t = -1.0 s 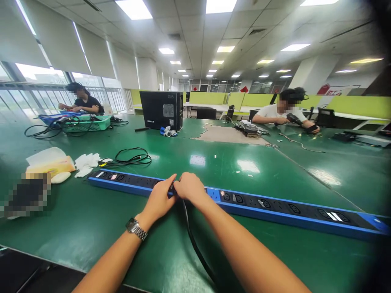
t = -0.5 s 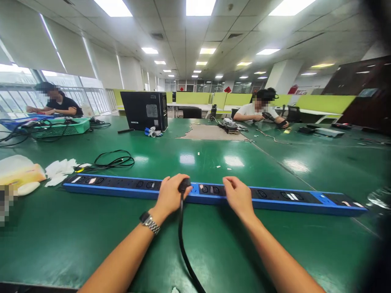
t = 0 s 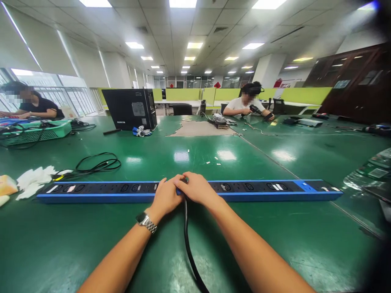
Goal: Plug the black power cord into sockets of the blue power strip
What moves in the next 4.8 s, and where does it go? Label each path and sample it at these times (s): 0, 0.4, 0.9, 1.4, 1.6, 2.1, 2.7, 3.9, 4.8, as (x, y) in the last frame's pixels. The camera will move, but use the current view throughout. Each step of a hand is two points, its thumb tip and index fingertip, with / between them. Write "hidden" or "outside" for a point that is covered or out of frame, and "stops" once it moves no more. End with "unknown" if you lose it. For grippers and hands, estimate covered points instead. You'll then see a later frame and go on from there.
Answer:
black power cord with plug: (186, 234) (185, 232) (241, 226) (237, 231) (194, 225) (137, 234) (142, 232) (210, 214) (189, 219)
left hand: (182, 193)/(189, 178) (186, 206)/(180, 179) (182, 194)/(178, 176) (221, 193)/(224, 180) (183, 176)/(185, 165) (148, 186)/(150, 179) (146, 186)/(149, 178) (154, 194)/(148, 170) (191, 174)/(189, 165)
right hand: (175, 182)/(180, 182) (193, 177)/(191, 179) (213, 175)/(215, 184) (229, 175)/(225, 183) (229, 185)/(230, 186) (189, 180)/(188, 184) (153, 175)/(154, 184) (199, 163)/(195, 168) (230, 180)/(227, 186)

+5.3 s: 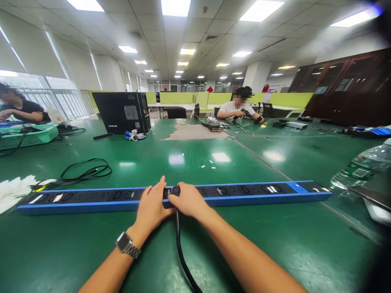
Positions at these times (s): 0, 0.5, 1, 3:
black power cord with plug: (178, 239) (232, 236) (180, 233) (29, 262)
left hand: (177, 207)/(169, 177) (208, 200)/(208, 185) (172, 179)/(171, 170) unknown
right hand: (176, 196)/(177, 192) (213, 189)/(212, 195) (224, 187)/(223, 189) (71, 182)/(73, 175)

